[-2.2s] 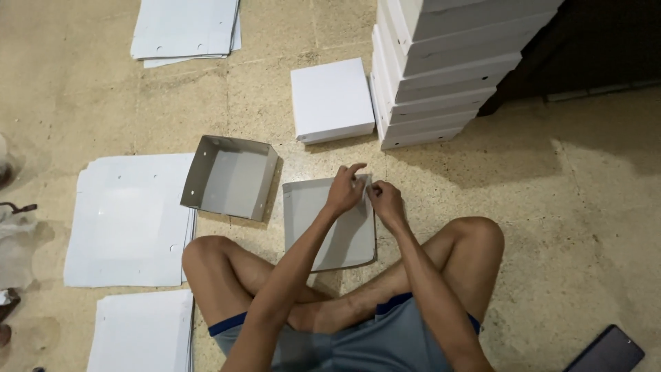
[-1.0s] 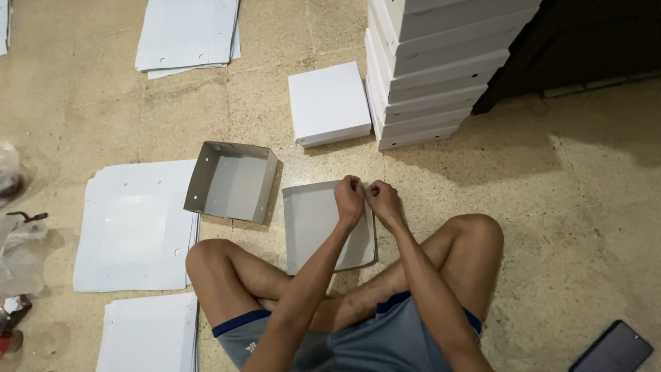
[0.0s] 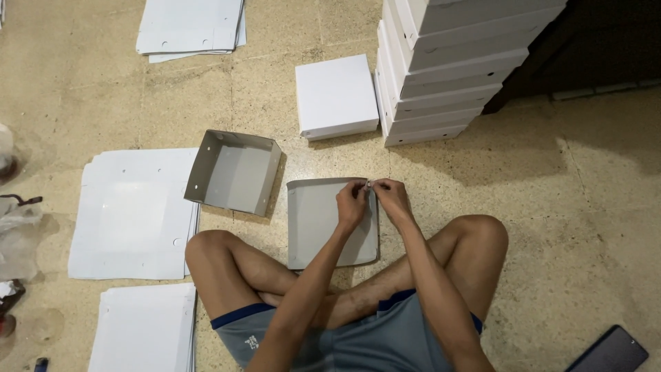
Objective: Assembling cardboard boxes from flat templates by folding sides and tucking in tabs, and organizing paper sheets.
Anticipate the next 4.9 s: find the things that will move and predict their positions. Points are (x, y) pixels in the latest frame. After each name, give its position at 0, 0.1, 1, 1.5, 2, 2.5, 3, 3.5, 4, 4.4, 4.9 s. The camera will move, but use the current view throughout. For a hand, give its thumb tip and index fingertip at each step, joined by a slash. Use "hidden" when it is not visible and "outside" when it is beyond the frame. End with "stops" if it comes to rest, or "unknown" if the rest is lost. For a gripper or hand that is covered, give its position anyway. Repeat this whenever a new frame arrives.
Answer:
shallow cardboard box lid, grey inside: (333, 223) (332, 223) (331, 224) (332, 225) (329, 226) (331, 225) (329, 223) (328, 217) (337, 212) (345, 198) (338, 193)
left hand: (364, 188)/(366, 184) (364, 189)/(366, 185) (366, 190)/(368, 187) (367, 191)/(369, 189) (367, 196)/(366, 191) (353, 216)/(359, 212) (353, 218)/(356, 213) (354, 223)/(356, 217) (353, 225)/(358, 219) (354, 209)/(358, 202) (365, 220)/(362, 208)
right hand: (374, 185)/(371, 186) (374, 186)/(370, 187) (372, 186)/(369, 188) (372, 186)/(368, 190) (365, 189)/(367, 193) (370, 192)/(372, 197) (373, 197)/(376, 203) (378, 205)/(389, 205) (376, 211)/(382, 205) (355, 230)/(367, 236) (346, 237)/(345, 237)

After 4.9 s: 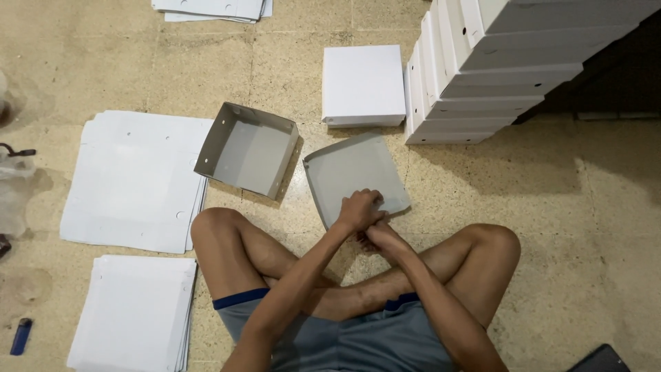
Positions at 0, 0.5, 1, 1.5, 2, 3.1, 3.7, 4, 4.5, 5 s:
shallow cardboard box lid, grey inside: (356, 184) (353, 179) (342, 187) (333, 186) (331, 186) (334, 184) (335, 181) stops
left hand: (382, 214)/(380, 201) (364, 221)/(366, 217) (340, 235)/(343, 228) (368, 238)/(364, 232) (357, 227)/(354, 231) (355, 230)/(359, 226) (353, 227)/(358, 224) (352, 226)/(358, 223) (358, 229)/(364, 226) (358, 229)/(363, 225)
right hand: (361, 229)/(358, 228) (397, 214)/(395, 226) (384, 217)/(381, 224) (371, 225)/(369, 231) (366, 228)/(363, 234) (365, 226)/(363, 229) stops

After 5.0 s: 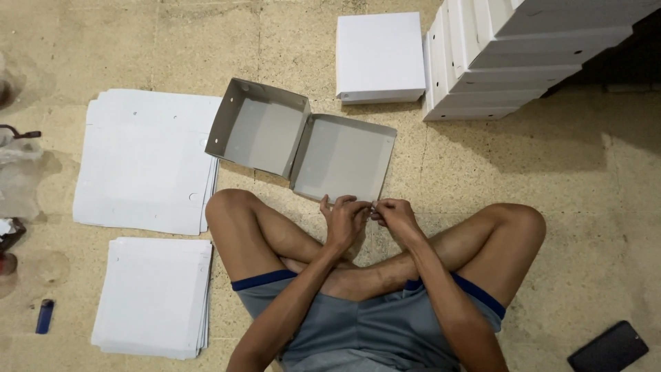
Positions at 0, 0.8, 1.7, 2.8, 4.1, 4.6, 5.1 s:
shallow cardboard box lid, grey inside: (344, 160) (344, 165) (358, 171) (359, 169) (360, 179) (356, 186) (354, 185)
left hand: (365, 209)/(370, 205) (369, 218)/(374, 207) (308, 201)/(305, 201) (317, 202)/(312, 205) (319, 214)/(311, 217) (319, 161)/(308, 151) (311, 160)/(311, 146)
right hand: (374, 206)/(371, 208) (379, 207)/(378, 221) (388, 210)/(394, 221) (390, 211)/(393, 220) (401, 219)/(405, 231) (403, 228)/(404, 233) (400, 226)/(400, 231)

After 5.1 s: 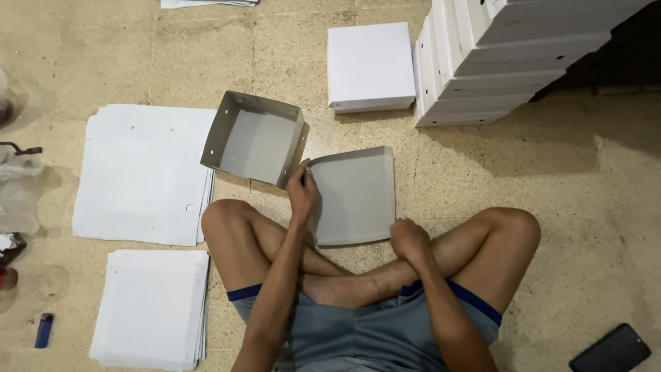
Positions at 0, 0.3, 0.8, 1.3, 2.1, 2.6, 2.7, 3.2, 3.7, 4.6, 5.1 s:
shallow cardboard box lid, grey inside: (352, 196) (350, 198) (350, 200) (353, 197) (349, 201) (353, 196) (357, 190) (359, 215) stops
left hand: (308, 172)/(309, 159) (308, 174)/(310, 158) (309, 169)/(311, 162) (306, 171)/(309, 162) (301, 171)/(307, 165) (307, 171)/(310, 161) (308, 170)/(312, 161) (324, 174)/(330, 167) (370, 174)/(371, 162) (396, 177)/(396, 168) (397, 182)/(399, 179)
right hand: (399, 236)/(398, 241) (395, 234)/(394, 241) (395, 236)/(396, 245) (392, 227)/(399, 240) (394, 232)/(400, 242) (392, 221)/(403, 236) (399, 206)/(408, 221) (400, 185)/(407, 183) (402, 183)/(401, 183) (409, 183)/(404, 181) (403, 181)/(399, 185)

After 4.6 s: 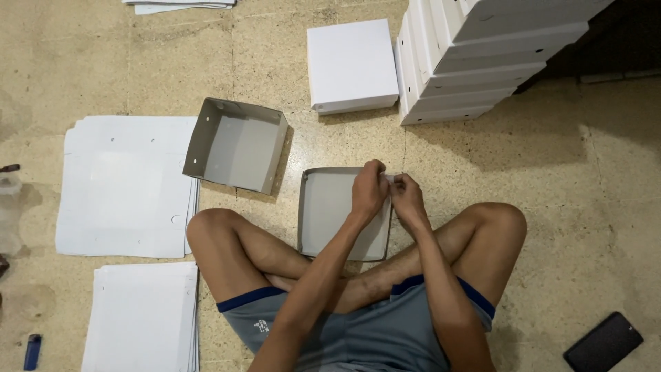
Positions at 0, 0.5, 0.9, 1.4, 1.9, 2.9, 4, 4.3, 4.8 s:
left hand: (382, 178)/(382, 169) (384, 183)/(385, 180) (385, 184)/(385, 181) (387, 185)/(388, 181) (385, 186)/(389, 180) (307, 188)/(298, 173) (302, 177)/(313, 170) (301, 184)/(311, 180) (303, 185)/(310, 182)
right hand: (396, 184)/(391, 182) (389, 182)/(386, 186) (390, 183)/(387, 185) (393, 183)/(388, 185) (391, 183)/(386, 186) (387, 183)/(389, 188) (387, 178)/(374, 173) (384, 180)/(371, 177) (381, 181)/(372, 178)

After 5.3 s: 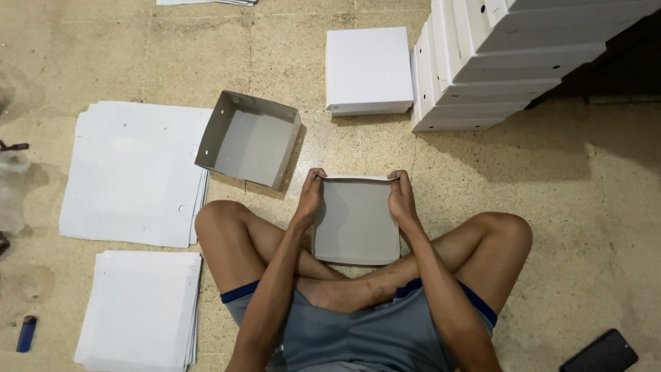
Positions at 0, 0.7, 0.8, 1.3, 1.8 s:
shallow cardboard box lid, grey inside: (356, 219) (356, 221) (356, 221) (363, 208) (363, 180)
left hand: (318, 180)/(326, 177) (317, 182)/(325, 179) (318, 182)/(326, 177) (328, 198)/(329, 191) (344, 205)/(337, 192)
right hand: (397, 181)/(388, 178) (398, 184)/(389, 180) (396, 183)/(389, 177) (400, 182)/(412, 162) (400, 181)/(385, 174)

